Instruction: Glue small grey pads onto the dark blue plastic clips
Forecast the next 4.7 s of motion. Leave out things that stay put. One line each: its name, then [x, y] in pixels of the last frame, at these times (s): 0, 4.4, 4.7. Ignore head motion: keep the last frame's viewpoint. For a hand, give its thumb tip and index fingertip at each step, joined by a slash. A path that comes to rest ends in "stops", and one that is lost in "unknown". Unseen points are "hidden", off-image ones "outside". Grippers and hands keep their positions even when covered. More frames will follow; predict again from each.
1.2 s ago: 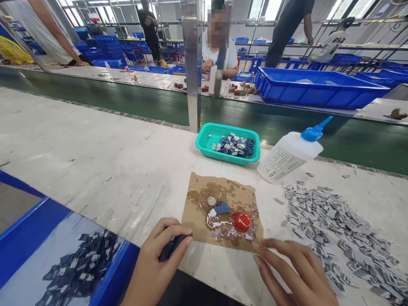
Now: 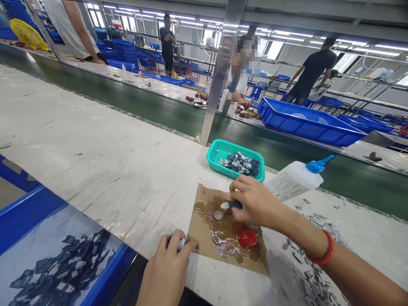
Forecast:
dark blue clip with grey tip: [232, 205] [217, 177] [217, 177]
dark blue plastic clips with grey ends: [179, 245] hidden outside
right hand: [235, 206]/[234, 204] [258, 238]/[257, 239] [262, 238]/[260, 237]

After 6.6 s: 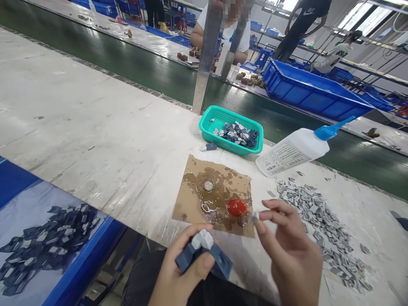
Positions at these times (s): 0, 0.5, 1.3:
dark blue plastic clips with grey ends: [204, 253] [189, 257] [192, 256]
small grey pad: [256, 216] [244, 204] [217, 254]
left hand: [213, 251]/[208, 231] [200, 250]/[197, 234] [204, 250]/[205, 242]
right hand: [259, 221]/[258, 220] [248, 206]/[249, 208] [228, 255]/[225, 255]

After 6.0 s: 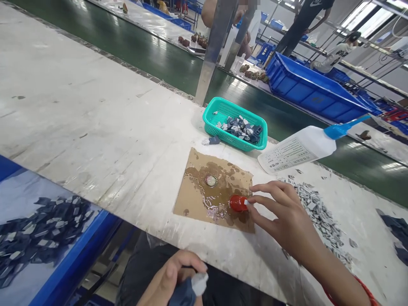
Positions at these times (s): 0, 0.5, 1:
small grey pad: [246, 202] [246, 201] [255, 199]
right hand: [252, 204]/[250, 206] [250, 203]/[249, 203] [260, 202]/[259, 200]

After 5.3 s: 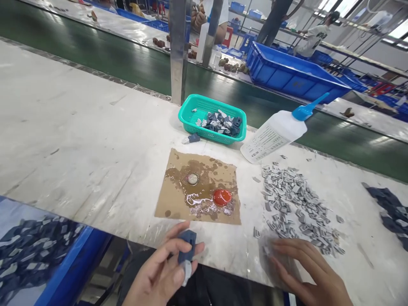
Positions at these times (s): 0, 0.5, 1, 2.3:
small grey pad: hidden [266, 248] [226, 198] [201, 247]
right hand: [277, 259]/[275, 251] [275, 254]/[271, 250] [232, 199]/[228, 199] [208, 247]/[203, 245]

